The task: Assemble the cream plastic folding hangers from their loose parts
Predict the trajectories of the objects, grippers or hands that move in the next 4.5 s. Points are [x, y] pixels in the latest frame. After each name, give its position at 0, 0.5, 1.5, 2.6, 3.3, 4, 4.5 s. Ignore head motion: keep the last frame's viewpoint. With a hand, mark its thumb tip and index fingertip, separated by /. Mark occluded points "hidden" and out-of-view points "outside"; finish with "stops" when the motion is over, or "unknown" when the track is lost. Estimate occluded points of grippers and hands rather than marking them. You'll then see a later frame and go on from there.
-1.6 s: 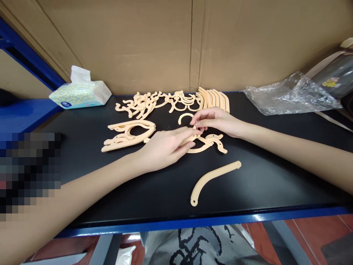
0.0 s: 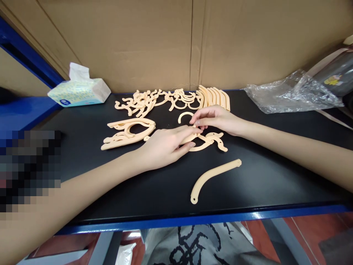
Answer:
right hand: [195, 125]/[191, 125] [194, 127]/[192, 127] [193, 128]/[191, 128] [193, 128]/[191, 130] [192, 128]/[191, 131] [194, 129]/[191, 132] [192, 129]/[192, 128]

